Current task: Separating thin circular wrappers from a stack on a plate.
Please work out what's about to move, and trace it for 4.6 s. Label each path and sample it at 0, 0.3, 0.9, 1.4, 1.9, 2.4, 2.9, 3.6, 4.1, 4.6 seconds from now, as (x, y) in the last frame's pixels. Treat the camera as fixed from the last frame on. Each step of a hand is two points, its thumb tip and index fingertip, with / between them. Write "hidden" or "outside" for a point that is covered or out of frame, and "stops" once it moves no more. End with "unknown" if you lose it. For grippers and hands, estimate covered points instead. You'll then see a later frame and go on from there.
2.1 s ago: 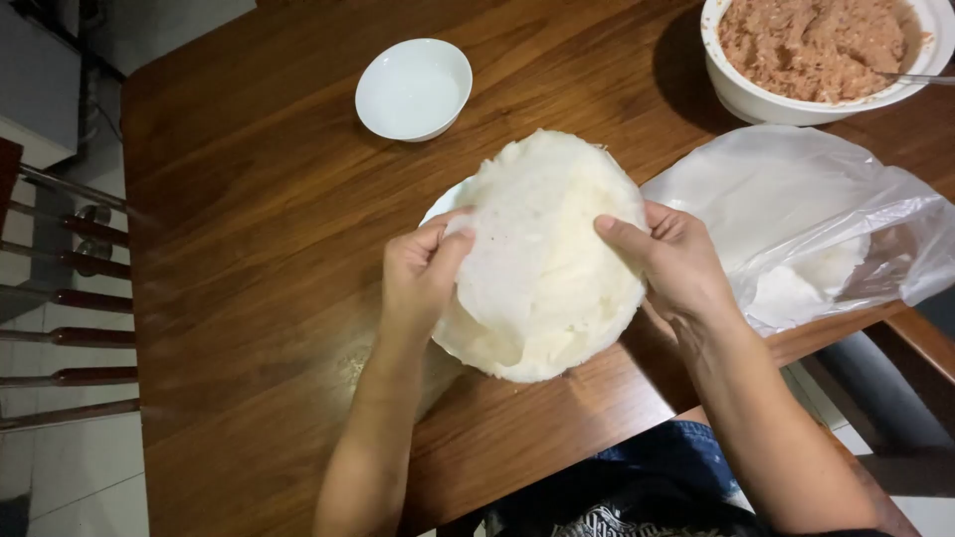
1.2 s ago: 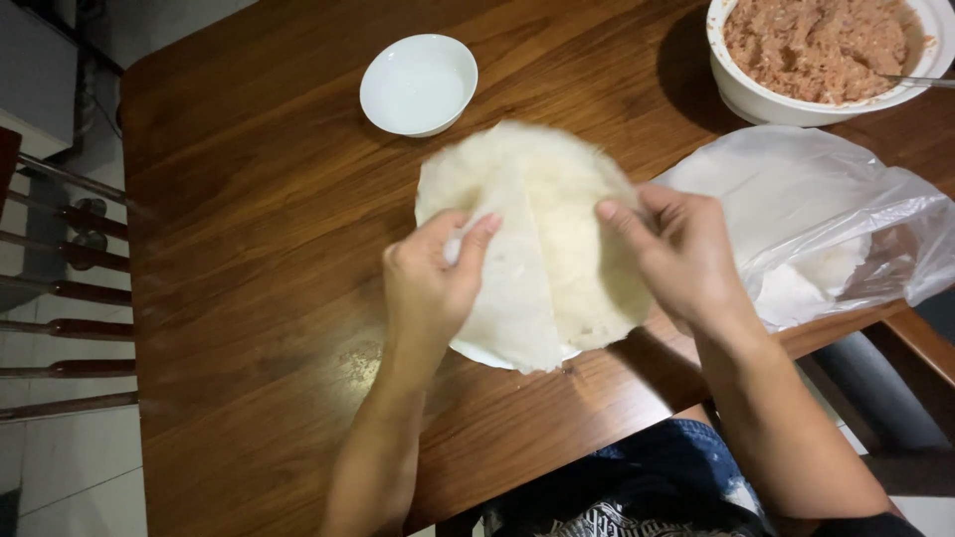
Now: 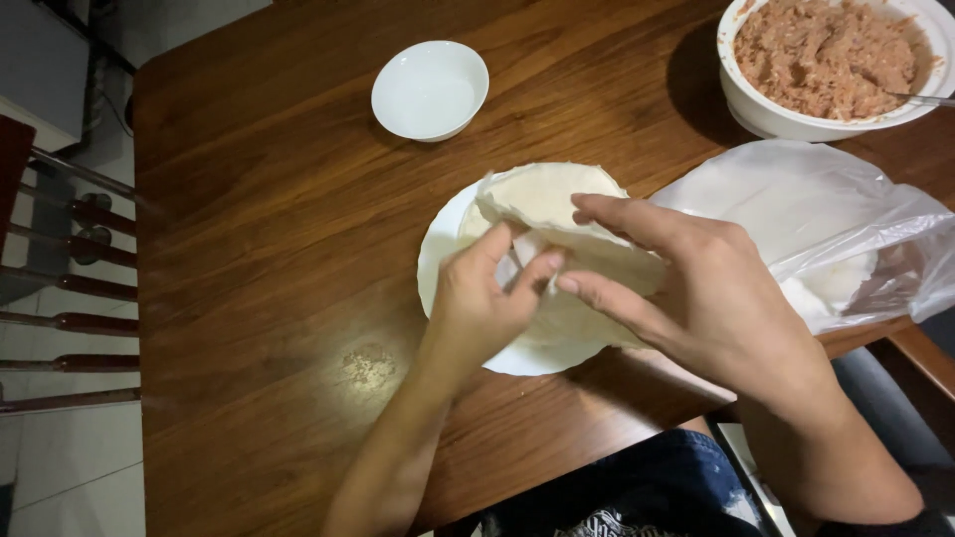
stack of thin round wrappers: (585, 283) (612, 263) (614, 203) (589, 247) (542, 271) (542, 271) (542, 271) (548, 296) (542, 294) (544, 289)
torn thin round wrapper: (519, 261) (519, 270) (461, 240) (464, 267) (509, 249) (532, 285) (548, 248) (540, 278) (553, 251) (559, 242)
left hand: (555, 261)/(516, 284) (527, 241)/(502, 257) (415, 193)/(398, 223) (454, 215)/(437, 234) (529, 239)/(515, 226) (534, 368)/(495, 275) (493, 289)/(495, 283) (528, 313)/(486, 314) (495, 299)/(487, 315) (477, 257)/(449, 255)
right hand: (570, 293)/(577, 210) (612, 235)/(607, 233) (674, 165)/(678, 174) (621, 198)/(628, 219) (579, 267)/(599, 169) (566, 276)/(559, 266) (570, 276)/(554, 175) (516, 261)/(509, 256) (526, 214)/(519, 206) (535, 206)/(536, 199)

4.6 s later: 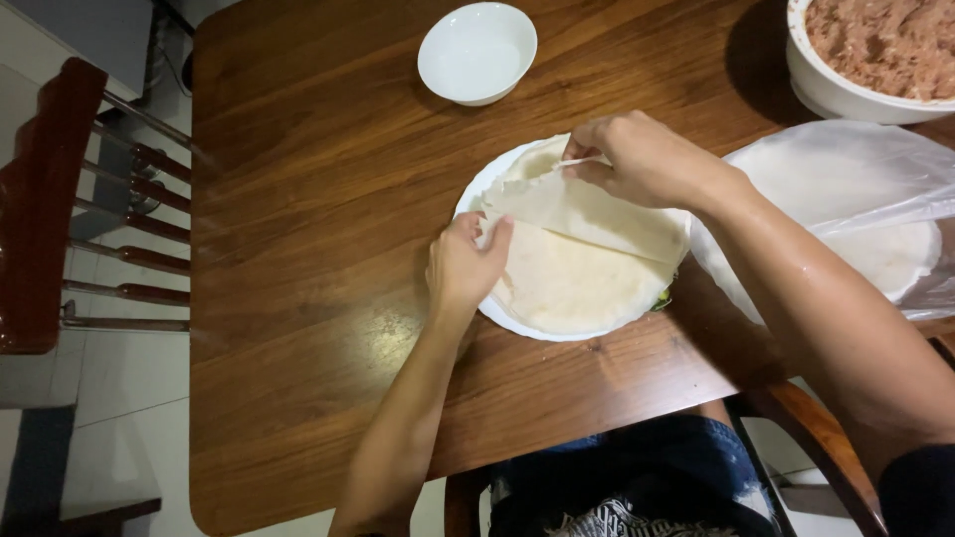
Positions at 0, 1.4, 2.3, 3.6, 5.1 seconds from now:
stack of thin round wrappers: (575, 257) (558, 246) (561, 242) (545, 241) (506, 140)
torn thin round wrapper: (594, 212) (634, 175) (628, 184) (638, 221) (664, 191)
left hand: (509, 221)/(482, 220) (470, 229)/(479, 235) (533, 161)/(496, 191) (545, 170)/(548, 179) (390, 148)/(411, 155)
right hand: (572, 173)/(574, 166) (604, 129)/(615, 125) (642, 182)/(646, 93) (588, 185)/(638, 199) (640, 147)/(659, 176)

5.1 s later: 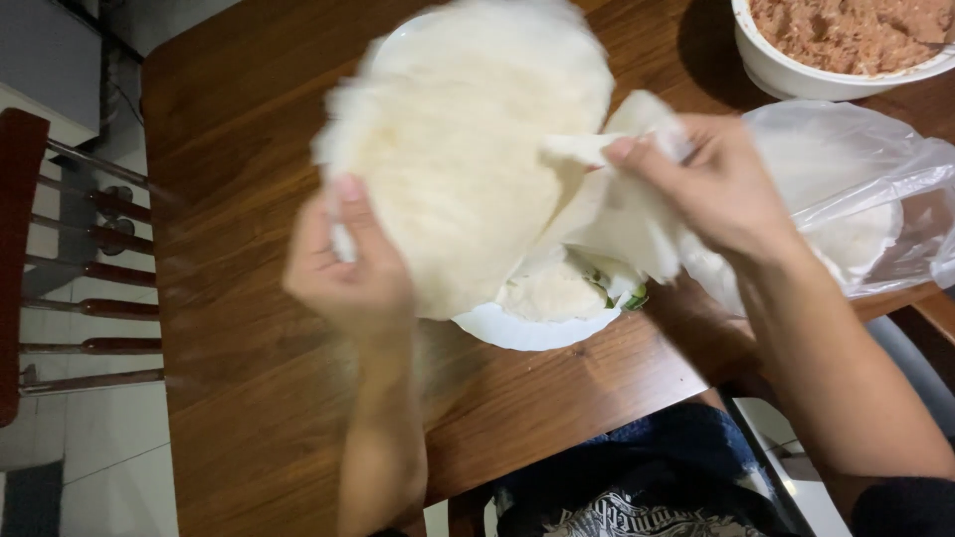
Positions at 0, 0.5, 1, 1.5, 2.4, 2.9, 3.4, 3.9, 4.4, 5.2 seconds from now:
stack of thin round wrappers: (463, 157) (439, 202) (545, 257) (545, 257) (545, 257) (545, 257) (545, 257) (545, 257) (551, 243) (546, 247)
torn thin round wrapper: (627, 194) (713, 226) (766, 245) (802, 259) (832, 239) (845, 242) (828, 249) (858, 213) stops
left hand: (339, 180)/(364, 183) (401, 173)/(420, 202) (770, 285)/(789, 286) (708, 273)/(784, 176) (756, 291)/(812, 169) (725, 254)/(729, 255) (735, 254)/(760, 199) (668, 304)/(685, 252) (606, 285)/(604, 293) (631, 277)/(618, 262)

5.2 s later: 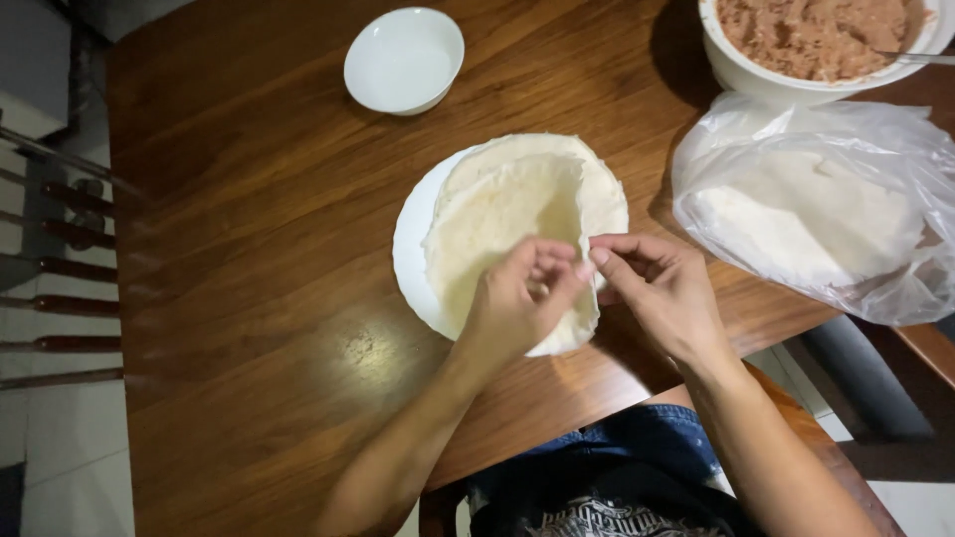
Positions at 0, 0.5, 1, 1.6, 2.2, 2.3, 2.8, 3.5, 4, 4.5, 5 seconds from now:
stack of thin round wrappers: (510, 246) (502, 240) (505, 238) (505, 246) (502, 242) (501, 243) (501, 247) (515, 252) (520, 258) (532, 265) (534, 278)
left hand: (590, 276)/(578, 262) (567, 252)/(563, 252) (583, 275)/(573, 268) (586, 278)/(570, 273) (580, 280)/(554, 282) (569, 270)/(553, 286) (560, 285)/(557, 302) (571, 261)/(530, 279) (549, 274)/(545, 288) (541, 277)/(536, 299) (524, 290)/(512, 314)
right hand: (593, 247)/(593, 242) (580, 253)/(577, 252) (594, 257)/(584, 257) (592, 259)/(579, 256) (576, 271)/(566, 280) (573, 272)/(564, 281) (584, 262)/(586, 266) (577, 277)/(583, 279) (570, 273)/(570, 248) (560, 247)/(575, 249) (573, 234)/(587, 215)

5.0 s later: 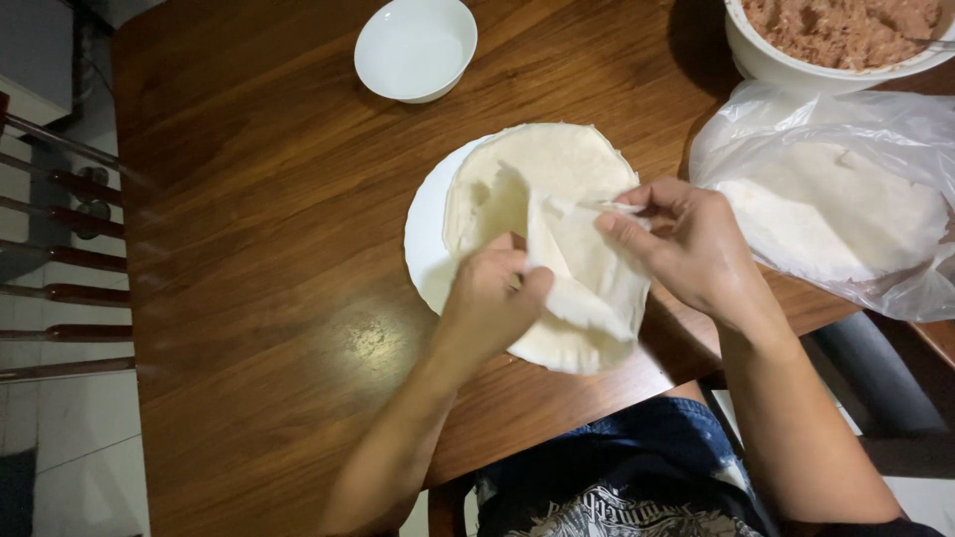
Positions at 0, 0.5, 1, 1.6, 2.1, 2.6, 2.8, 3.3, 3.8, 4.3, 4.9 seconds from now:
stack of thin round wrappers: (549, 268) (548, 263) (560, 291) (572, 297) (570, 303) (557, 287) (553, 279) (548, 310) (542, 322) (465, 235) (417, 232)
thin round wrapper with small holes: (600, 254) (574, 266) (590, 268) (602, 274) (599, 273) (606, 226) (603, 216) (614, 269) (612, 283) (638, 189) (657, 161)
left hand: (541, 280)/(527, 305) (587, 275)/(535, 275) (534, 258)/(504, 289) (555, 283)/(538, 302) (534, 250)/(510, 282) (492, 262)/(469, 305) (496, 255)/(473, 297) (530, 283)/(533, 291) (524, 241)/(506, 270) (394, 205)/(395, 191) (316, 201)/(330, 200)
right hand: (592, 224)/(606, 205) (561, 248)/(554, 239) (577, 221)/(573, 218) (561, 215)/(554, 197) (553, 235)/(549, 224) (613, 172)/(614, 181) (627, 164)/(632, 176) (564, 216)/(582, 203) (577, 214)/(623, 227) (703, 113)/(737, 151) (751, 94)/(794, 150)

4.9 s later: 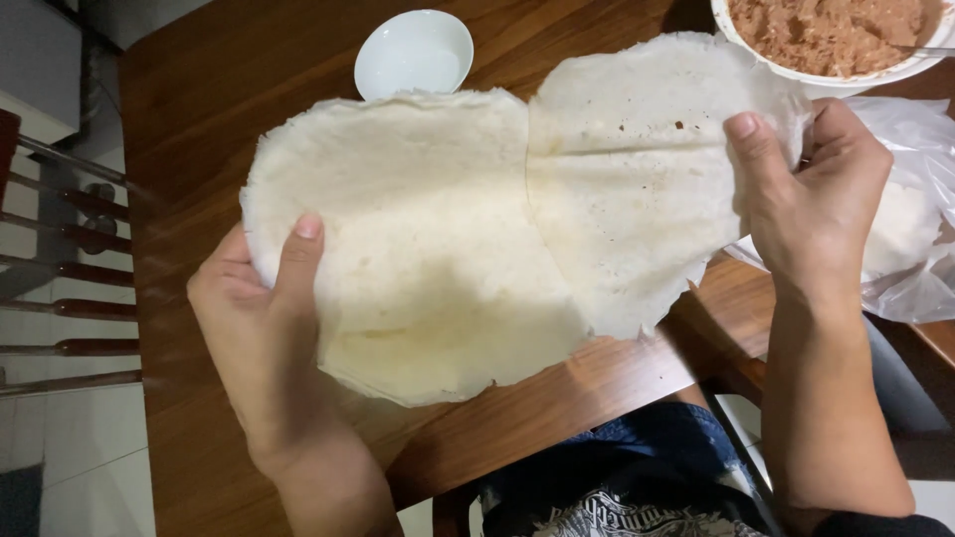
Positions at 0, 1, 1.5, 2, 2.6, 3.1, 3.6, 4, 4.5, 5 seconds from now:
stack of thin round wrappers: (415, 246) (427, 303) (333, 228) (435, 162) (529, 245) (529, 245) (529, 245) (529, 245) (502, 252) (504, 253)
thin round wrapper with small holes: (649, 172) (574, 297) (605, 236) (876, 244) (826, 330) (811, 222) (808, 227) (825, 222) stops
translucent plastic bag: (900, 209) (900, 209) (900, 209) (900, 209) (874, 171) (862, 186) (858, 193) (837, 202) stops
left hand: (317, 219)/(330, 217) (378, 302)/(363, 323) (212, 214)/(200, 191) (461, 235)/(463, 220) (771, 168)/(828, 147) (697, 175)/(846, 130) (688, 223)/(812, 174) (546, 317)/(517, 291) (586, 299)/(558, 281) (585, 260)/(562, 244)
right hand: (737, 106)/(781, 158) (554, 280)/(566, 293) (639, 205)/(641, 222) (847, 212)/(853, 254) (931, 261)/(865, 235) (902, 154)/(864, 124) (866, 204)/(893, 170) (785, 277)/(779, 260) (601, 248)/(609, 253) (589, 257)/(584, 259)

